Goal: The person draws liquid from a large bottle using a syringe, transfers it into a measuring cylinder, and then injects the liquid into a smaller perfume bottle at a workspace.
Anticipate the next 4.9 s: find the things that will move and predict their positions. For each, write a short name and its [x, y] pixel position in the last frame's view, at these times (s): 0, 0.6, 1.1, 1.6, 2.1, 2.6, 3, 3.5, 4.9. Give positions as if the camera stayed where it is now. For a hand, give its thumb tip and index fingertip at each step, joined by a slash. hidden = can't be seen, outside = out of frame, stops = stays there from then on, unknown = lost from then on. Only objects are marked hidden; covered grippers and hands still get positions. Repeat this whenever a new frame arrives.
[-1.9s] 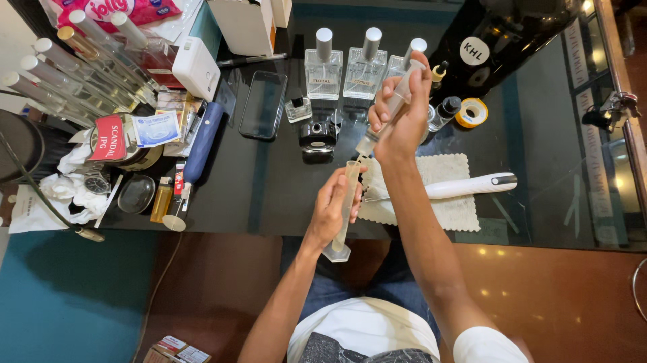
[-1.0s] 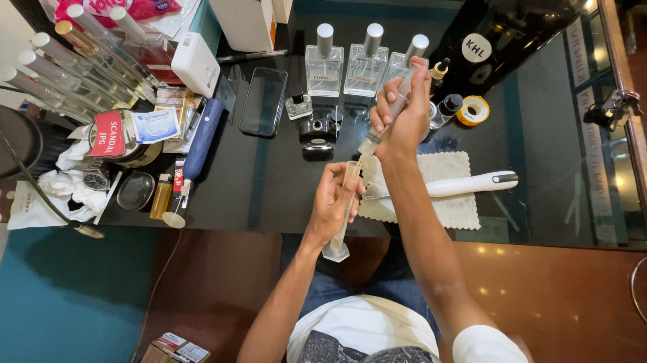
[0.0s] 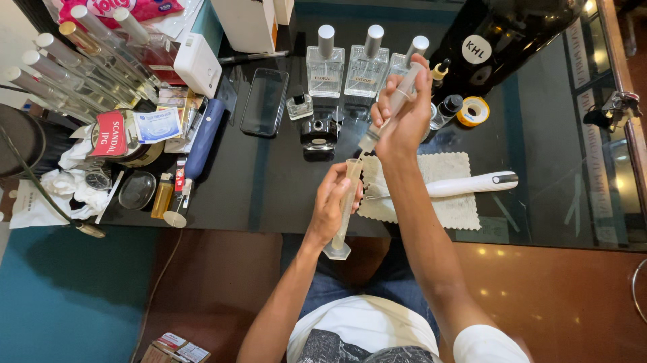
left hand: [347, 180]/[360, 171] [349, 177]/[363, 159] [350, 178]/[360, 161] [352, 179]/[361, 161] [354, 180]/[363, 160] [352, 177]/[363, 163] [349, 177]/[357, 155] [352, 178]/[361, 157] [353, 180]/[363, 158]
right hand: [423, 72]/[412, 61] [424, 70]/[424, 45] [430, 72]/[421, 57] [429, 72]/[421, 58] [429, 71]/[420, 60] [413, 67]/[420, 51] [392, 72]/[424, 37] [421, 67]/[425, 48] [426, 71]/[412, 67]

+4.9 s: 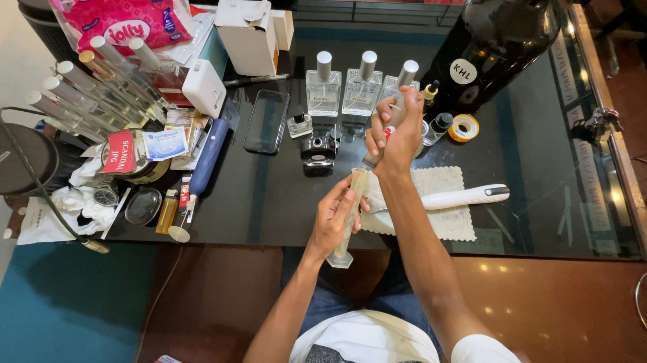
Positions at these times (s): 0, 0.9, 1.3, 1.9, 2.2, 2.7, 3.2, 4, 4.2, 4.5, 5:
clear plastic syringe with red lettering: [388, 129] [387, 128] [381, 123] [376, 116] [376, 111] [389, 102] [416, 87] [399, 87] [412, 93] [452, 78] [454, 78]
translucent measuring cylinder with hexagonal base: [350, 217] [349, 216] [348, 216] [347, 216] [345, 216] [349, 215] [348, 218] [345, 219] [334, 213] [318, 222] [316, 216]
left hand: [351, 193]/[359, 173] [351, 194]/[359, 173] [350, 192]/[357, 172] [347, 190]/[356, 170] [345, 192]/[352, 171] [351, 190]/[357, 168] [352, 193]/[358, 172] [350, 184]/[357, 182] [351, 174]/[358, 170] [342, 186]/[348, 189] [326, 180]/[337, 173]
right hand: [416, 92]/[403, 89] [416, 91]/[396, 91] [391, 99]/[389, 79] [373, 110]/[364, 91] [370, 114]/[363, 104] [386, 115]/[372, 104] [418, 100]/[393, 83] [369, 111]/[358, 102] [384, 109]/[371, 98] [426, 88]/[411, 73] [429, 89]/[417, 83]

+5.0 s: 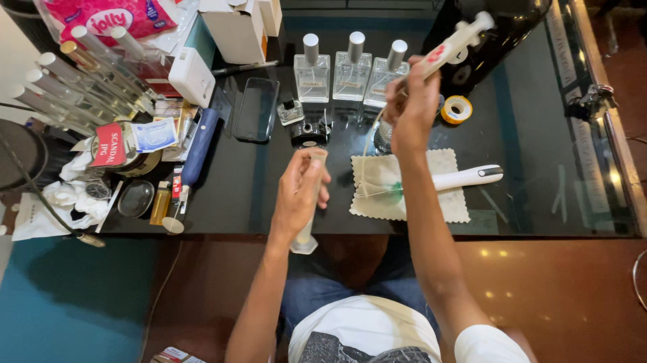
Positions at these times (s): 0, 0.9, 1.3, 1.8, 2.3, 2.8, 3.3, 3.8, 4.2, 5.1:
clear plastic syringe with red lettering: [443, 52] [453, 124] [458, 123] [446, 120] stops
translucent measuring cylinder with hexagonal base: [309, 200] [336, 177] [332, 180] [334, 180] [353, 161] [365, 128] [366, 132] [372, 124] stops
left hand: [318, 163]/[329, 156] [340, 141]/[352, 129] [336, 143]/[349, 131] [337, 143]/[350, 131] [350, 138]/[351, 108] [305, 151]/[285, 122] [296, 146]/[291, 126] [292, 149]/[280, 123] [315, 161]/[318, 153] [325, 172]/[330, 158]
right hand: [419, 66]/[407, 61] [425, 133]/[482, 111] [431, 132]/[495, 119] [437, 131]/[469, 117] [344, 163]/[345, 144] [352, 124]/[355, 122] [351, 131]/[355, 127] [361, 117]/[362, 116] [363, 119]/[366, 117] [354, 115]/[359, 117]

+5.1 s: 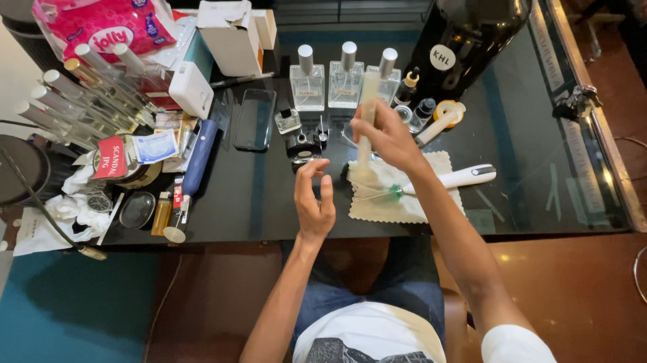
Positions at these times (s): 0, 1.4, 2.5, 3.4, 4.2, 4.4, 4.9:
left hand: [323, 176]/[327, 163] [343, 176]/[329, 161] [320, 183]/[320, 164] stops

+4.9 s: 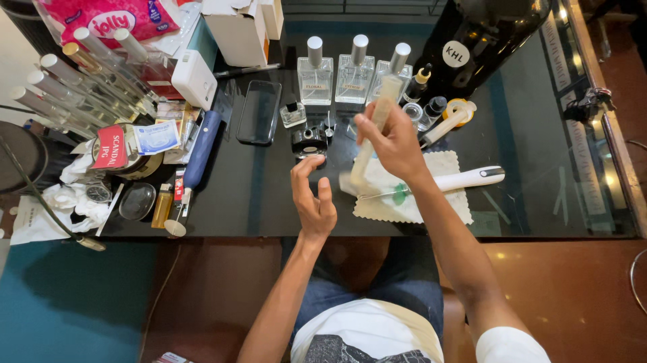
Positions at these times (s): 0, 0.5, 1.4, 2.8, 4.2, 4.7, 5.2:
translucent measuring cylinder with hexagonal base: [373, 133] [374, 126] [363, 125] [367, 130] [369, 130] [366, 136] [373, 133]
left hand: [322, 178]/[324, 161] [321, 176]/[322, 159] [357, 176]/[337, 160] [327, 181]/[321, 159] stops
right hand: [356, 116]/[361, 124] [362, 111]/[366, 116] [366, 108]/[365, 102] [356, 117]/[364, 106] [365, 119]/[365, 109] [361, 123]/[359, 117] [370, 115]/[366, 108]

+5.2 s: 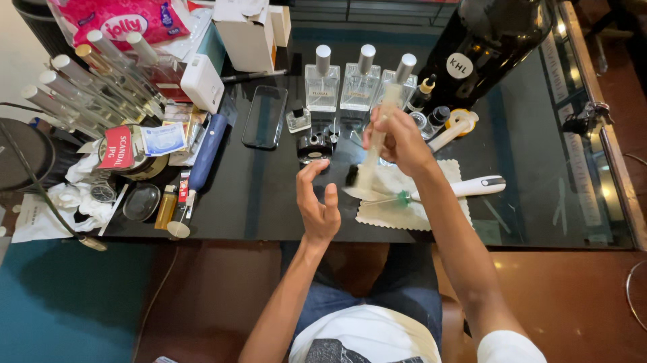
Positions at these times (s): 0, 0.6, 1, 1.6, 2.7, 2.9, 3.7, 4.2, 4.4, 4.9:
translucent measuring cylinder with hexagonal base: [378, 140] [373, 138] [374, 144] [376, 136] [380, 127] [379, 146] [373, 153] [373, 153] [369, 149] [370, 141]
right hand: [375, 123]/[371, 116] [362, 125]/[366, 123] [357, 124]/[362, 122] [375, 123]/[372, 117] [379, 113]/[382, 107] [372, 123]/[372, 122] [362, 141]/[360, 141] [364, 138]/[361, 139] [362, 140]/[360, 133] [365, 127]/[362, 127]

